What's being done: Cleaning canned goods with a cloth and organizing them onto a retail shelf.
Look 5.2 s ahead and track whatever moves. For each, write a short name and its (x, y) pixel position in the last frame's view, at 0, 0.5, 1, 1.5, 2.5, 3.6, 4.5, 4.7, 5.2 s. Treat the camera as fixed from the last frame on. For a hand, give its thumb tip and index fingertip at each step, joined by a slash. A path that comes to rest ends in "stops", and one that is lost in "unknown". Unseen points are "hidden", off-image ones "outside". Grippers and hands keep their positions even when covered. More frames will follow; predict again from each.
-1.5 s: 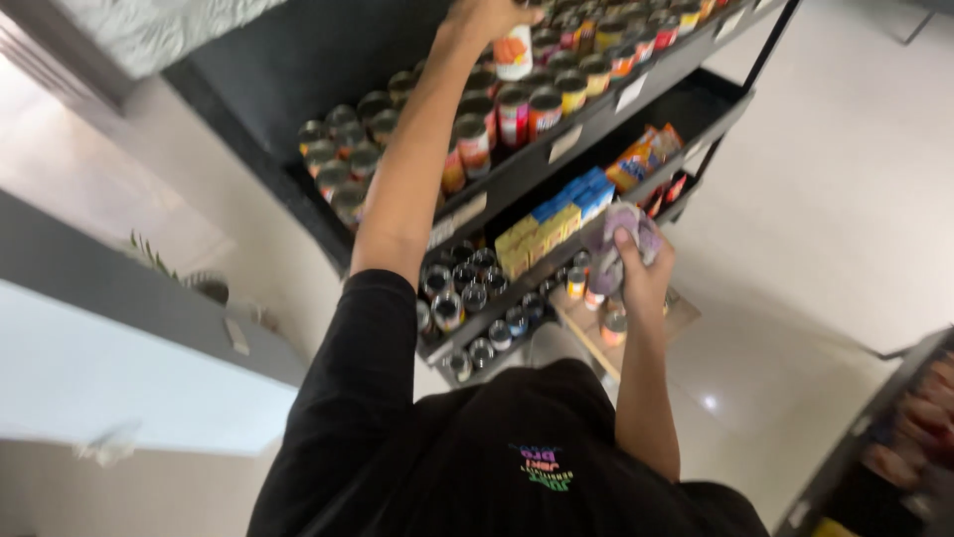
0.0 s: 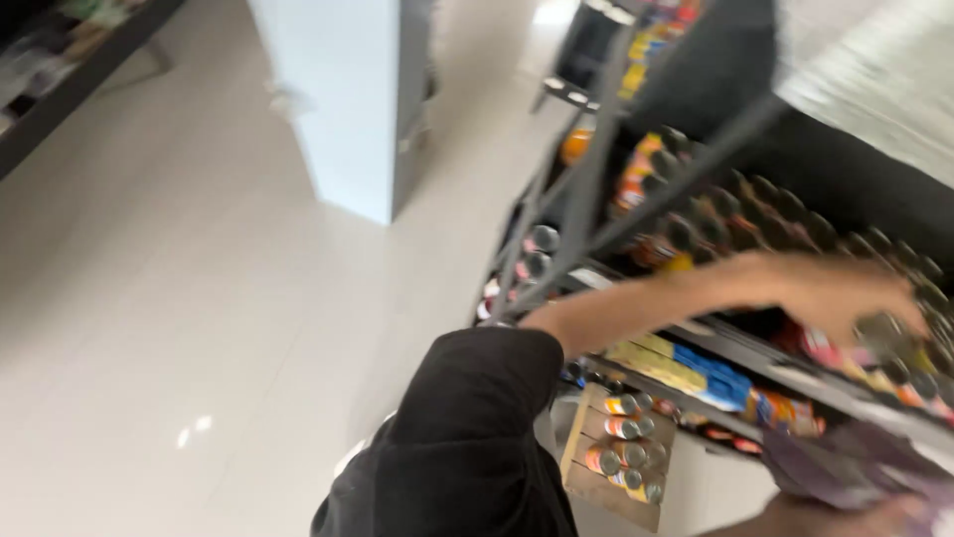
purple cleaning cloth: (850, 465) (746, 466) (503, 364) (513, 318) (559, 374) (731, 386) (568, 366) (576, 396) outside
red and pink can: (842, 343) (679, 473) (442, 282) (489, 346) (602, 254) (792, 222) (770, 234) stops
left hand: (855, 351)/(920, 334) (714, 457)/(703, 442) (404, 239)/(453, 251) (475, 369)/(504, 322) (607, 283)/(633, 225) (782, 224)/(825, 198) (539, 338)/(559, 331) (510, 311)/(523, 307) (599, 413)/(604, 397)
right hand: (868, 459)/(917, 464) (774, 449)/(753, 444) (498, 359)/(512, 343) (507, 294)/(537, 310) (570, 365)/(578, 379) (747, 383)/(752, 381) (597, 363)/(616, 363) (599, 392)/(614, 390) outside

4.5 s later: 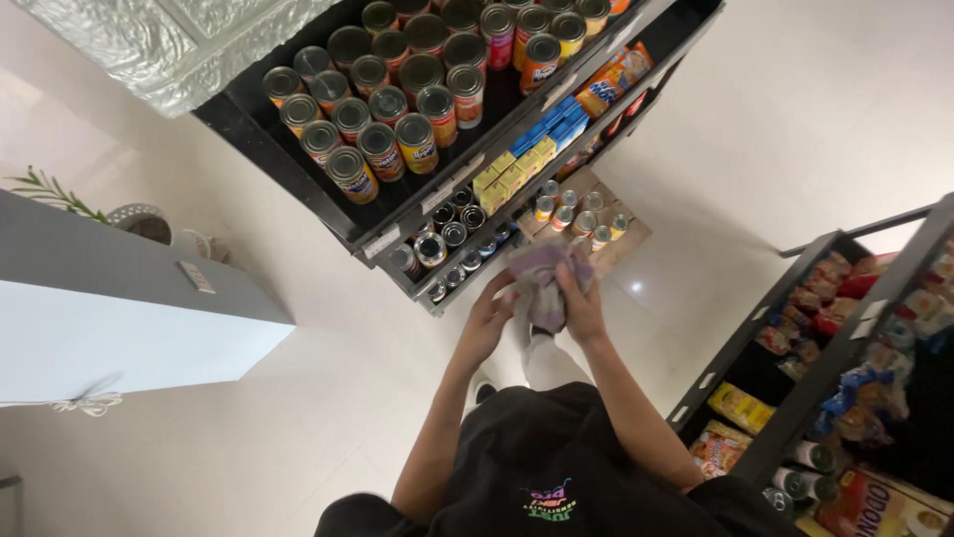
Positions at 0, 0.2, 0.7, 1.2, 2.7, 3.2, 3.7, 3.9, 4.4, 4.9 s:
purple cleaning cloth: (546, 283) (570, 287) (733, 230) (776, 213) (776, 244) (773, 222) (767, 7) outside (693, 8) (644, 155)
left hand: (511, 295)/(510, 270) (473, 306)/(473, 289) (593, 277)/(581, 263) (638, 313)/(617, 299) (649, 296)/(640, 294) (691, 236)/(682, 229) outside outside outside (637, 152)/(631, 138)
right hand: (557, 264)/(562, 243) (578, 270)/(579, 252) (749, 208)/(740, 200) (798, 181)/(789, 186) (782, 220)/(766, 211) (785, 201)/(774, 193) outside outside outside (642, 167)/(644, 127)

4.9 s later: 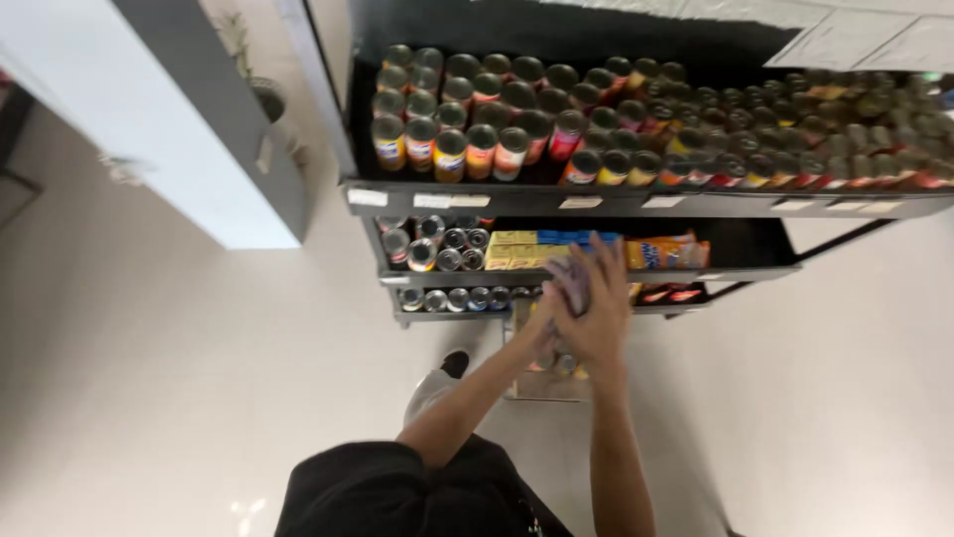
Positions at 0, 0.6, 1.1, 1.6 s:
purple cleaning cloth: (574, 280) (511, 354) (409, 385) (391, 365)
left hand: (577, 279)/(587, 271) (496, 390)/(491, 374) (415, 315)/(451, 326) (420, 404)/(427, 360)
right hand: (565, 287)/(590, 260) (506, 359)/(519, 350) (395, 384)/(419, 364) (384, 372)/(413, 337)

